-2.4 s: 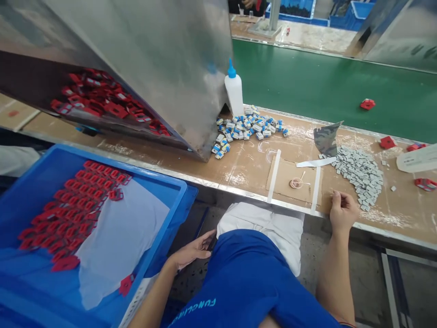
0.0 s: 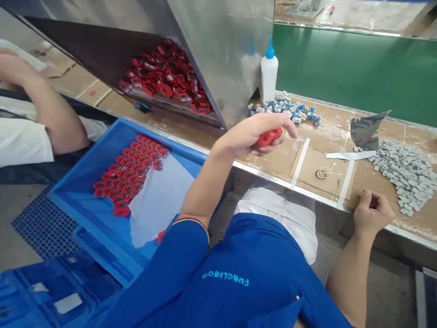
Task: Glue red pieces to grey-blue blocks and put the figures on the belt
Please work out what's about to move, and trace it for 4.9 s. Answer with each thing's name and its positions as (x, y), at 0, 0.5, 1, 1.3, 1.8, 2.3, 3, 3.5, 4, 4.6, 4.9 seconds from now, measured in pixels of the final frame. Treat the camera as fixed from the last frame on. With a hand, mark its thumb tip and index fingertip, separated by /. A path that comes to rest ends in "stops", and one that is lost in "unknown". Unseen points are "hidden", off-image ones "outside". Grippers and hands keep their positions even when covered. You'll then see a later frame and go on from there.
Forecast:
red plastic toy piece: (269, 138) (298, 154) (302, 164) (302, 164) (301, 166) (300, 165) (304, 167) stops
cotton swab: (333, 173) (333, 173) (330, 173) (330, 172) (333, 170) (334, 169) (339, 171) (324, 168) stops
left hand: (294, 111)/(291, 141) (306, 156)/(304, 154) (312, 173)/(305, 164) (309, 171)/(305, 166) (305, 169)/(303, 161) (306, 175)/(306, 161) (306, 180)/(308, 162) stops
right hand: (363, 191)/(362, 194) (364, 187)/(359, 193) (333, 176)/(333, 172) (331, 171)/(327, 169) (330, 166)/(325, 165) (330, 166)/(332, 170) (349, 168)/(349, 173) (325, 166)/(326, 166) (320, 167)/(320, 166) stops

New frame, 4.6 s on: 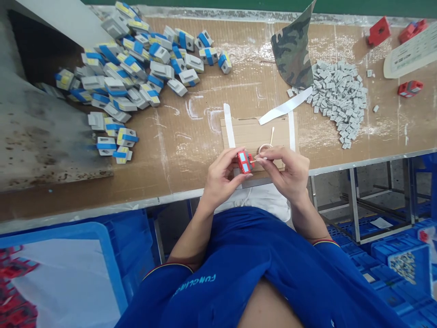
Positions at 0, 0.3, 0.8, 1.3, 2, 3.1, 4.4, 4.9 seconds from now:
red plastic toy piece: (245, 162) (244, 163) (244, 161) (242, 162) (243, 162) (250, 172) stops
cotton swab: (262, 159) (261, 158) (275, 150) stops
left hand: (253, 177)/(246, 149) (253, 178)/(246, 149) (251, 177)/(245, 150) (250, 177)/(243, 150) (250, 176)/(244, 151) (255, 186)/(253, 159) (252, 185)/(251, 158) (250, 184)/(251, 160)
right hand: (257, 161)/(256, 163) (259, 161)/(258, 163) (272, 155)/(272, 143) (331, 122)/(328, 118) (329, 122)/(325, 124) (260, 171)/(261, 171) (256, 170)/(256, 176) (254, 171)/(254, 178)

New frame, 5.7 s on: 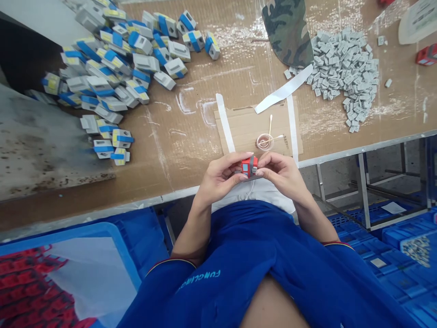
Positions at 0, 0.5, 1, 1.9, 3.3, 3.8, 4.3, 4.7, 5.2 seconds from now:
left hand: (250, 180)/(251, 153) (252, 179)/(254, 160) (252, 181)/(257, 160) (248, 175)/(251, 154) (246, 179)/(250, 162) (246, 176)/(249, 160) (245, 174)/(246, 154) (246, 175)/(247, 159) (247, 177)/(249, 162)
right hand: (251, 176)/(259, 172) (248, 174)/(259, 179) (252, 177)/(260, 180) (253, 171)/(254, 176) (249, 176)/(252, 184) (250, 175)/(252, 181) (251, 174)/(249, 179) (251, 174)/(250, 180) (248, 176)/(254, 182)

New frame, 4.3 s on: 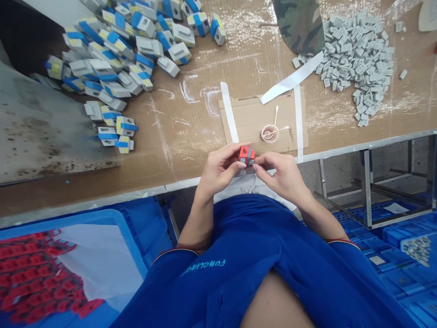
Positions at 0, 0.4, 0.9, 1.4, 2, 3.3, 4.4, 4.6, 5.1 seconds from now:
cotton swab: (279, 130) (279, 130) (279, 130) (279, 130) (279, 130) (278, 132) (284, 130) (287, 128) (271, 145)
left hand: (248, 165)/(250, 146) (249, 167)/(251, 152) (250, 169)/(252, 154) (250, 169)/(252, 152) (249, 170)/(253, 146) (262, 171)/(257, 149) (261, 170)/(256, 147) stops
right hand: (254, 166)/(252, 172) (254, 166)/(253, 172) (251, 168)/(257, 174) (252, 167)/(254, 173) (253, 168)/(256, 175) (280, 130)/(279, 126) (290, 122)/(292, 127) (296, 120)/(297, 126) (272, 146)/(276, 141)

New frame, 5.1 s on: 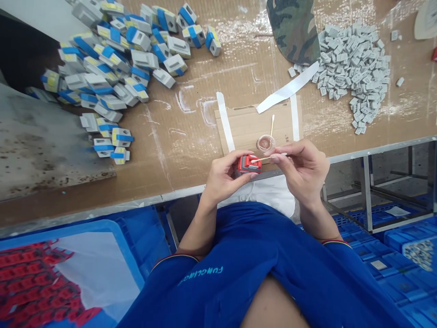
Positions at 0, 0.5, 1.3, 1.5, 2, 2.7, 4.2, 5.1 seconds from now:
red plastic toy piece: (250, 164) (250, 165) (251, 166) (250, 166) (251, 167) (250, 167) (250, 167) (206, 189)
cotton swab: (266, 158) (265, 160) (263, 163) (262, 164) (264, 164) (266, 167) (262, 172) (276, 144)
small grey plastic tile: (253, 157) (253, 158) (253, 158) (253, 159) (253, 159) (253, 159) (254, 160) (206, 182)
left hand: (259, 177)/(254, 156) (260, 178)/(253, 157) (261, 181)/(252, 160) (261, 180)/(252, 160) (261, 180)/(252, 160) (259, 179)/(252, 160) (259, 178)/(253, 161) (217, 200)/(209, 181)
right hand: (268, 158)/(272, 152) (265, 159)/(269, 155) (259, 168)/(262, 170) (260, 168)/(262, 172) (264, 168)/(268, 172) (267, 171)/(272, 177) (260, 174)/(262, 180) (231, 162)/(223, 141)

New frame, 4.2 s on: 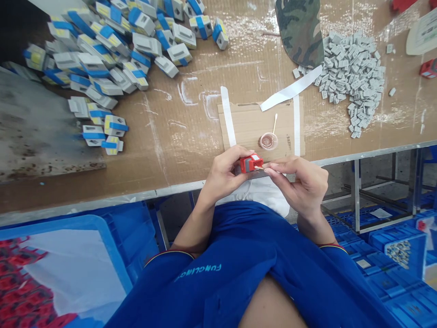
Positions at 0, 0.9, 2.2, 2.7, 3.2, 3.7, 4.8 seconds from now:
red plastic toy piece: (251, 164) (206, 185) (192, 191) (215, 186) (225, 183) (226, 189) (229, 193)
cotton swab: (265, 169) (279, 143) stops
small grey plastic tile: (255, 158) (206, 177) (191, 190) (219, 183) (230, 180) (228, 179) (229, 182)
grey block with blue and yellow stripes: (112, 146) (112, 146) (212, 181) (228, 183) (235, 180) (227, 172) (228, 175)
left hand: (260, 175)/(255, 158) (217, 196)/(209, 176) (170, 198)/(200, 170) (206, 187)/(226, 167) (225, 187)/(236, 167) (227, 205)/(229, 158) (234, 201)/(226, 163)
right hand: (263, 170)/(266, 177) (237, 157)/(232, 134) (220, 194)/(217, 156) (236, 193)/(228, 175) (244, 185)/(233, 175) (233, 194)/(231, 160) (238, 204)/(233, 165)

